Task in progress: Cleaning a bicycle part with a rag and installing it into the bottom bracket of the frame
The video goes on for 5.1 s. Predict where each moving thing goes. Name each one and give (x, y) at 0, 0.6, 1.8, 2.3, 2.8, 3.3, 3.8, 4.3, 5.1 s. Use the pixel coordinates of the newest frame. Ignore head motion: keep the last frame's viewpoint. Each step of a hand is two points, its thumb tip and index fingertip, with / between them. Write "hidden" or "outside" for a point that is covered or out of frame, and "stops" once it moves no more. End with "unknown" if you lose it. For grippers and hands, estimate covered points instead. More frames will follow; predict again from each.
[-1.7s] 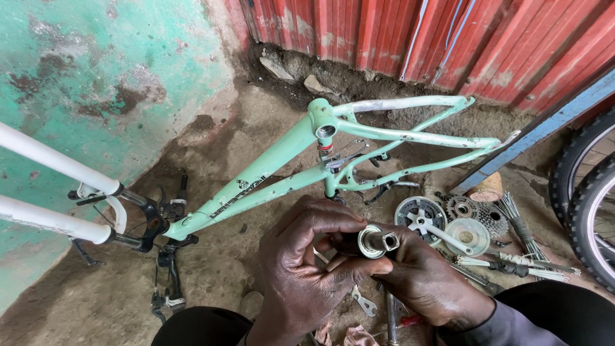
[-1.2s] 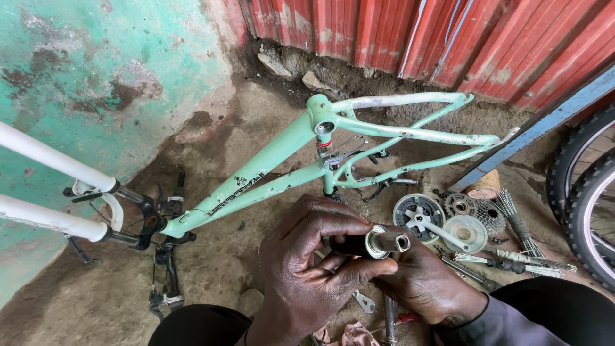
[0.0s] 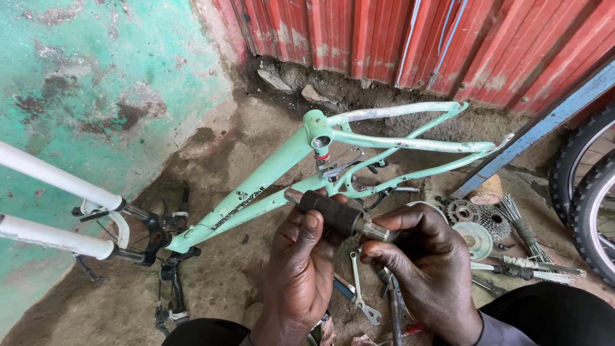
bottom bracket spindle with black sleeve: (332, 213) (339, 217) (333, 213) (329, 218) (322, 210) (332, 214) (339, 221) (341, 222) (346, 217)
left hand: (313, 221)/(325, 198) (312, 217)/(339, 214) (328, 231)/(320, 191) (311, 218)/(326, 202) (315, 223)/(307, 187) (337, 232)/(320, 193) (353, 236)/(341, 200) (348, 240)/(343, 204) (341, 225)/(356, 219)
right hand: (371, 251)/(383, 232) (359, 255)/(375, 222) (376, 238)/(376, 231) (361, 268)/(389, 249) (372, 236)/(385, 224) (369, 230)/(368, 223) (355, 242)/(353, 227) (358, 249)/(362, 218) (375, 224)/(366, 228)

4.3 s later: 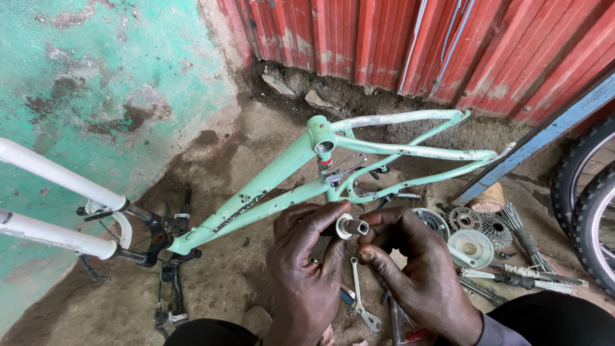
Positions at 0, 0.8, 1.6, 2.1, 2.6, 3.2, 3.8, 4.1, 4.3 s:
bottom bracket spindle with black sleeve: (344, 227) (348, 222) (255, 189) (243, 190) (256, 225) (257, 237) (280, 232) stops
left hand: (350, 245)/(347, 208) (344, 230)/(358, 224) (264, 166)/(275, 179) (198, 179)/(259, 176) (255, 230)/(271, 211) (248, 241)/(259, 221) (264, 227)/(288, 219) (261, 224)/(285, 224) (260, 224)/(287, 222)
right hand: (360, 254)/(364, 223) (377, 229)/(368, 233) (331, 329)/(325, 306) unknown

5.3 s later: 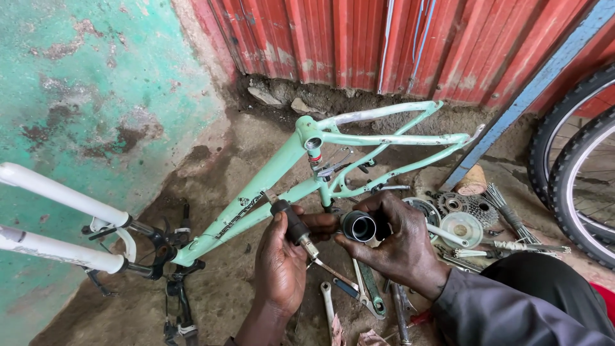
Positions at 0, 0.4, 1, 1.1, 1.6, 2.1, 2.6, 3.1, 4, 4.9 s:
bottom bracket spindle with black sleeve: (291, 224) (291, 230) (300, 230) (304, 226) (267, 211) (265, 209) (272, 214) (289, 222) (313, 221) (307, 229)
metal bottom bracket housing with black cup: (357, 227) (356, 205) (345, 202) (346, 206) (362, 207) (344, 241) (347, 247) (340, 253) (350, 246) (351, 249)
left hand: (276, 217)/(301, 213) (311, 227)/(308, 221) (339, 233)/(320, 223) (344, 235)/(322, 224) (251, 198)/(269, 184) (233, 185)/(252, 189) (257, 188)/(264, 193) (278, 194)/(278, 189) (300, 191)/(310, 197) (244, 185)/(292, 180)
right hand: (344, 241)/(362, 216) (350, 224)/(357, 190) (361, 201)/(350, 215) (358, 204)/(346, 212) (365, 213)/(353, 235) (333, 260)/(328, 245) (326, 272)/(329, 257) (323, 270)/(331, 265) (330, 262)/(340, 256) (328, 270)/(342, 267)

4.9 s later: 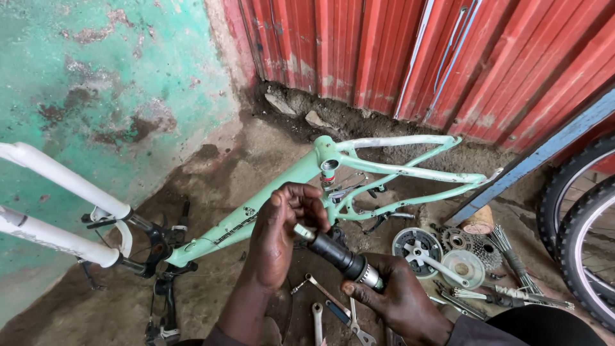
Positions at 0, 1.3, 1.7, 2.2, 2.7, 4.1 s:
bottom bracket spindle with black sleeve: (329, 250) (317, 322) (320, 326) (321, 249) (328, 239) (359, 257)
metal bottom bracket housing with black cup: (366, 274) (373, 326) (377, 325) (346, 265) (341, 253) (377, 245)
left hand: (279, 200)/(322, 199) (269, 247)/(333, 305) (284, 250)/(335, 295) (311, 221)/(320, 236) (301, 197)/(316, 221) (381, 277)/(371, 247)
right hand: (340, 292)/(355, 291) (368, 341)/(372, 322) (369, 338)/(374, 319) (331, 274)/(340, 251) (335, 263)/(334, 254) (375, 248)/(375, 234)

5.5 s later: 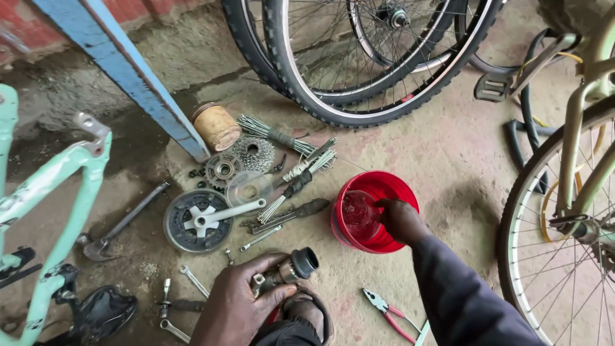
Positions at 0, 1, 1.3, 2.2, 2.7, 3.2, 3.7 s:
bottom bracket spindle with black sleeve: (260, 283) (269, 281) (270, 279) (271, 280) (275, 272) stops
metal bottom bracket housing with black cup: (294, 267) (304, 270) (306, 268) (307, 268) (309, 261) stops
left hand: (286, 295)/(284, 261) (294, 296)/(300, 265) (295, 294)/(300, 264) (296, 294)/(299, 265) (298, 285)/(300, 256) stops
right hand: (378, 217)/(374, 208) (375, 202)/(375, 210) (382, 203)/(392, 204) (400, 199)/(411, 209) (398, 218)/(392, 214) (395, 230)/(398, 230) (394, 232)/(395, 235)

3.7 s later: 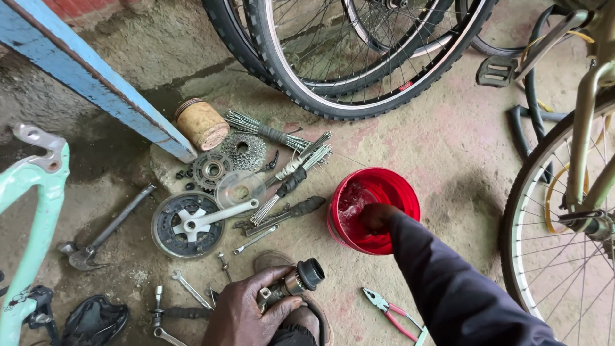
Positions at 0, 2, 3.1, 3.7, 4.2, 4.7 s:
bottom bracket spindle with black sleeve: (264, 297) (274, 274) (276, 274) (276, 275) (271, 277) (267, 282)
metal bottom bracket housing with black cup: (301, 279) (309, 258) (310, 259) (310, 259) (305, 260) (302, 264)
left hand: (295, 308)/(290, 275) (302, 286)/(301, 257) (303, 286)/(302, 258) (303, 287)/(302, 259) (298, 287)/(298, 258) (297, 293)/(294, 261)
right hand: (370, 224)/(370, 226) (379, 217)/(381, 217) (371, 237)/(367, 231) (355, 228)/(351, 231) (358, 192)/(347, 179) (328, 209)/(342, 190)

